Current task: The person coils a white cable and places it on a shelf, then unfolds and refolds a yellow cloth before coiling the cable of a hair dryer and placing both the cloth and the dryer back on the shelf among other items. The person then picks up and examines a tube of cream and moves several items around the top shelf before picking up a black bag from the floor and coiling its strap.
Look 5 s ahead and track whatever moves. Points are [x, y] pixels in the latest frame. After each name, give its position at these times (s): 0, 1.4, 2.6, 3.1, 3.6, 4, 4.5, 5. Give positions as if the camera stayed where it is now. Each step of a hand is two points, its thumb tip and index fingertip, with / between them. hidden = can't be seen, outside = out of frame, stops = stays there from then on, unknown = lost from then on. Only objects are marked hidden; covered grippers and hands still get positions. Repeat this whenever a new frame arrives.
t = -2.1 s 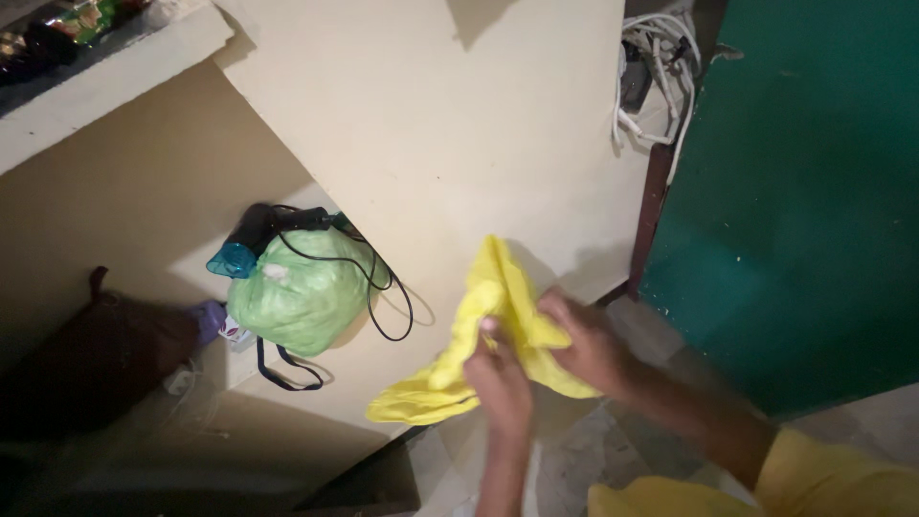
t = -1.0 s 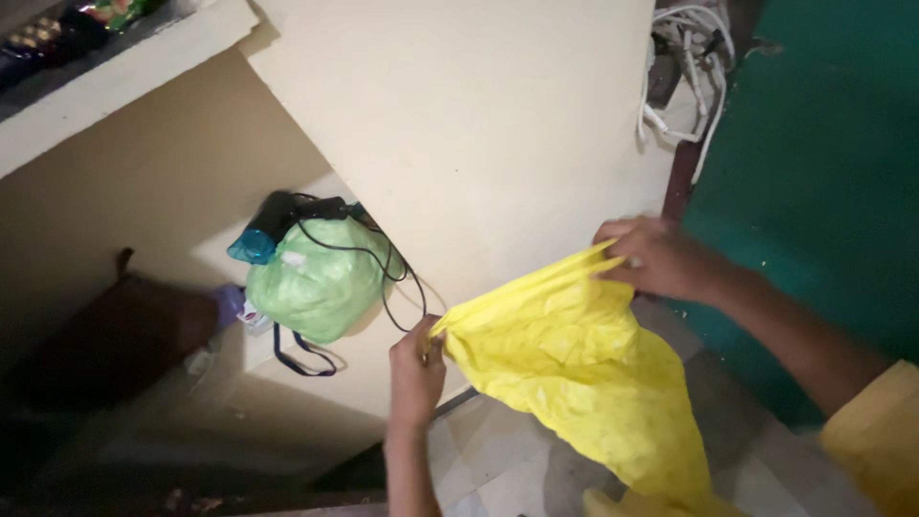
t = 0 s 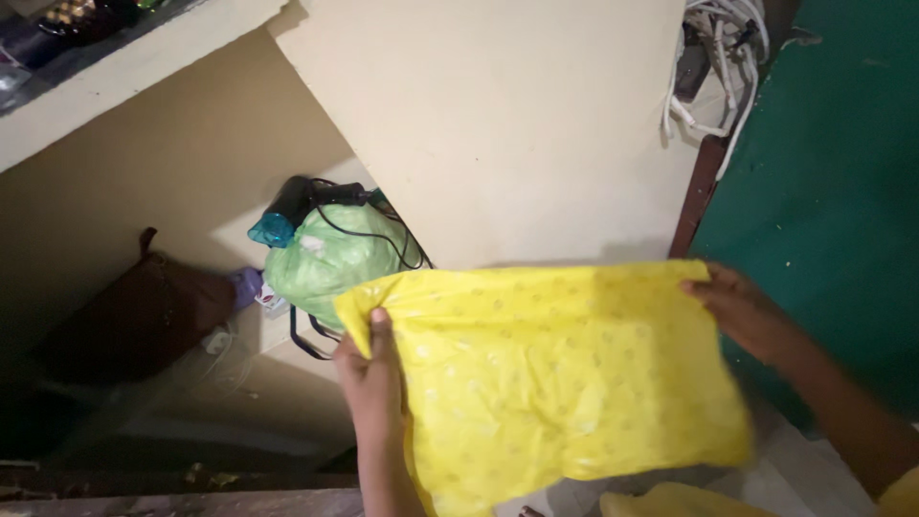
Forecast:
yellow patterned cloth bag: [557, 373] [567, 345] [489, 265] [519, 275] [474, 259] [494, 290] [527, 359] [521, 352]
left hand: [381, 317]/[394, 325] [439, 380]/[438, 371] [497, 339]/[467, 304] [470, 334]/[429, 290] [504, 326]/[452, 278] [489, 313]/[463, 300] [446, 324]/[456, 302] [426, 317]/[455, 305]
right hand: [678, 291]/[668, 283] [653, 302]/[639, 287] [539, 268]/[538, 258] [572, 247]/[570, 232] [527, 310]/[504, 268] [504, 380]/[468, 322] [530, 297]/[498, 294] [522, 299]/[504, 277]

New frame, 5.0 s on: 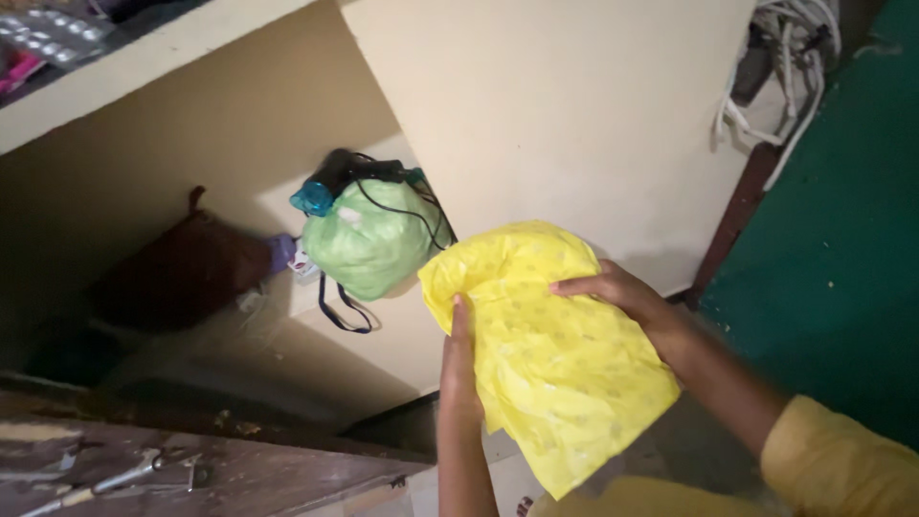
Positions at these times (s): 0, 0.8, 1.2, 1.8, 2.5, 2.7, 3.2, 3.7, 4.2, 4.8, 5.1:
yellow patterned cloth bag: [549, 342] [553, 318] [537, 284] [505, 288] [482, 309] [488, 308] [541, 336] [551, 352] [546, 334] [547, 276] [515, 295]
left hand: [460, 296]/[487, 289] [499, 315]/[495, 304] [444, 320]/[473, 290] [480, 309]/[489, 284] [472, 325]/[492, 302] [448, 331]/[483, 298] [508, 326]/[531, 308] [546, 328]/[545, 308] [509, 312]/[532, 299] [441, 327]/[503, 295] [515, 309]/[515, 286]
right hand: [557, 289]/[539, 267] [563, 290]/[551, 285] [578, 283]/[552, 275] [553, 314]/[542, 279] [522, 352]/[482, 326] [526, 361]/[492, 335] [536, 287]/[528, 257] [543, 307]/[538, 267] [572, 308]/[553, 295] [588, 277]/[572, 271] [581, 317]/[540, 301]

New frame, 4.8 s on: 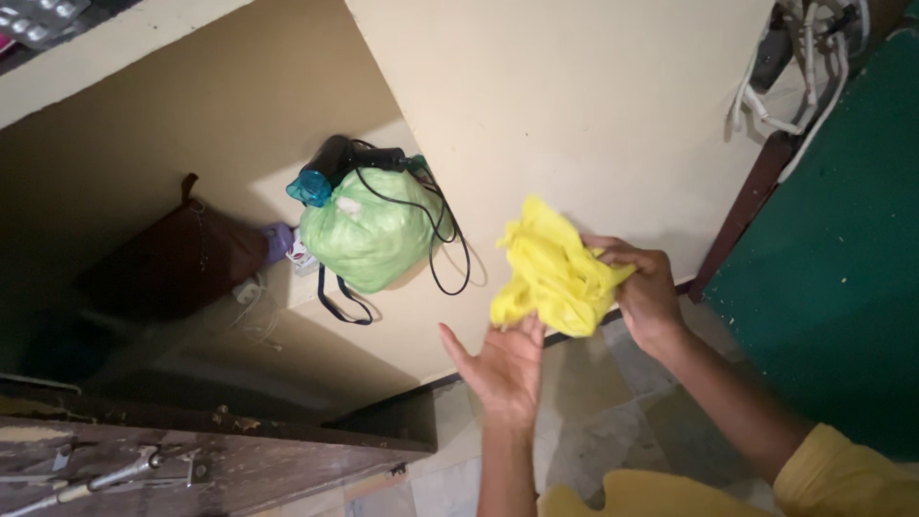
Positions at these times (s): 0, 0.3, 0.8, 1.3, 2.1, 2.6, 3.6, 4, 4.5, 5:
yellow patterned cloth bag: [556, 270] [522, 290] [559, 290] [507, 310] [485, 323] [503, 322] [344, 268] [332, 254] [277, 215] [297, 212]
left hand: [445, 322]/[509, 290] [523, 306]/[522, 281] [539, 307]/[530, 286] [540, 306]/[525, 296] [465, 306]/[485, 300] [496, 319]/[502, 313] [385, 282]/[400, 262] [368, 265]/[384, 247] [330, 229]/[341, 215] [333, 225]/[336, 216]
right hand: [598, 271]/[582, 266] [591, 314]/[548, 297] [564, 295]/[557, 272] [536, 313]/[521, 282] [510, 304]/[493, 313] [517, 303]/[506, 306] [392, 310]/[373, 252] [387, 305]/[367, 252] [344, 253]/[328, 212] [355, 190]/[377, 155]

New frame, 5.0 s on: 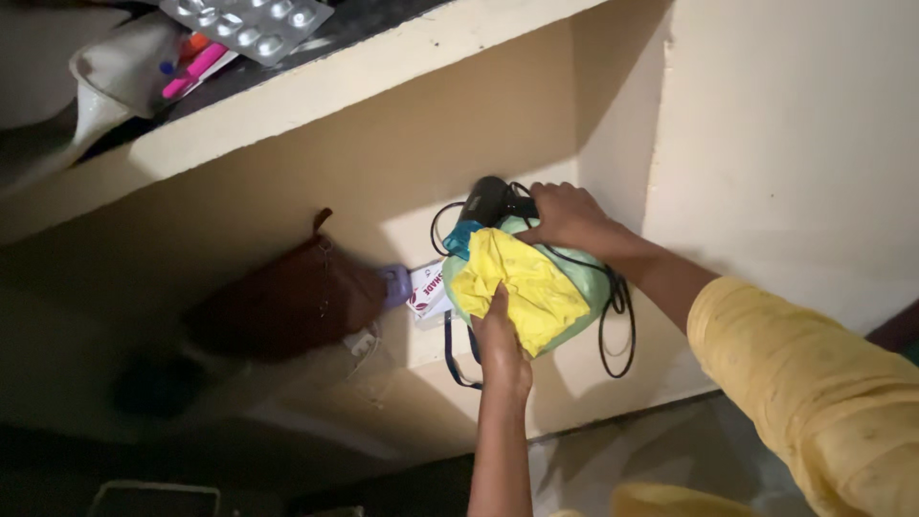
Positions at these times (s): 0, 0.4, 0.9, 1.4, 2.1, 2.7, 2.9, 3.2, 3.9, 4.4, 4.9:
yellow patterned cloth bag: [517, 287] [519, 284] [525, 291] [522, 266] [555, 240] stops
black hair dryer with teal nozzle and cord: [482, 210] [489, 192] [512, 154] [537, 147] [556, 178] [699, 196] [740, 221] [742, 302] outside outside [721, 185]
left hand: [502, 287]/[494, 273] [504, 286]/[494, 274] [500, 296]/[484, 281] [485, 257]/[480, 253] [477, 254]/[431, 272] [585, 311]/[555, 322] [635, 330]/[617, 362] [664, 308]/[682, 332] [621, 277]/[624, 278] [625, 258]/[610, 233] [622, 237]/[619, 229]
right hand: [515, 244]/[539, 203] [531, 215]/[550, 205] [554, 192]/[579, 177] [579, 193]/[610, 183] [604, 220]/[636, 210] [741, 257]/[775, 245] [787, 288]/[817, 273] [823, 360]/[846, 342] outside outside [778, 246]/[811, 230]

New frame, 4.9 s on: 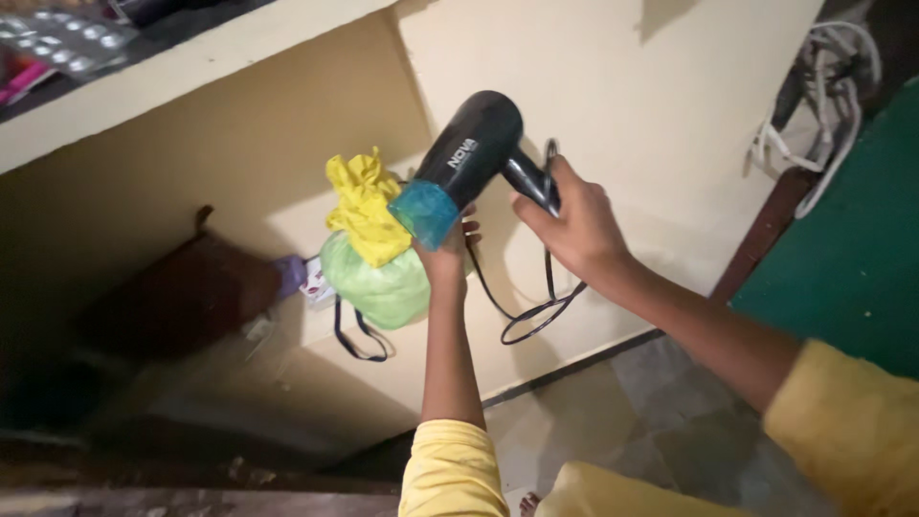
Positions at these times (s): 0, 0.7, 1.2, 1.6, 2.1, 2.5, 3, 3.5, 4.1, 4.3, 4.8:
black hair dryer with teal nozzle and cord: [470, 155] [453, 180] [506, 195] [598, 219] [677, 137] [534, 267] [477, 358] [430, 331] [483, 287] [448, 295] [430, 313]
left hand: [456, 207]/[456, 202] [499, 271]/[498, 252] [436, 240]/[450, 227] [471, 244]/[478, 235] [485, 346]/[502, 369] [519, 333]/[545, 315] [485, 354]/[495, 353] [461, 345]/[464, 342] [528, 366]/[512, 347] [499, 354]/[484, 343] [488, 365]/[476, 361]
right hand: [517, 198]/[543, 185] [488, 234]/[492, 197] [546, 252]/[557, 201] [634, 285]/[629, 203] [684, 219]/[710, 168] [558, 316]/[589, 293] [535, 434]/[504, 377] [510, 429]/[478, 351] [541, 448]/[510, 330] [547, 458]/[511, 357] [573, 466]/[546, 415]

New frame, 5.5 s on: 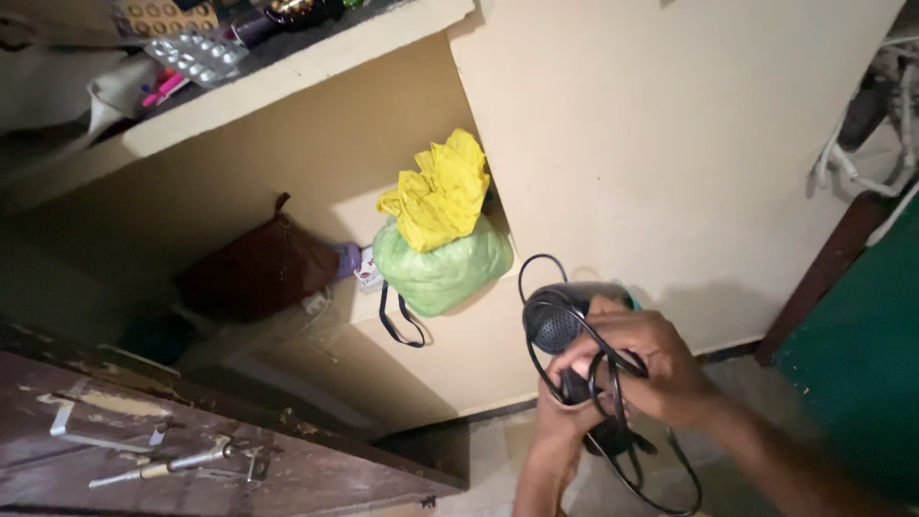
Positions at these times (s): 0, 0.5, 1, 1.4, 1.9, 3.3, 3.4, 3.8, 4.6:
black hair dryer with teal nozzle and cord: [572, 323] [554, 319] [473, 312] [495, 288] [487, 291] [400, 186] [403, 184] [411, 191] [386, 183]
left hand: [614, 395]/[590, 352] [598, 376]/[579, 358] [541, 347]/[524, 342] [556, 329]/[536, 320] [549, 331]/[531, 328] [486, 182]/[470, 167] [495, 189]/[481, 169] [485, 249]/[486, 236] [282, 228]/[278, 226]
right hand: [594, 371]/[578, 367] [619, 323]/[607, 319] [655, 295]/[638, 270] [580, 336]/[617, 251] [567, 356]/[606, 274] [424, 205]/[420, 172] [433, 208]/[426, 177] [449, 202]/[431, 175] [436, 205]/[420, 191]

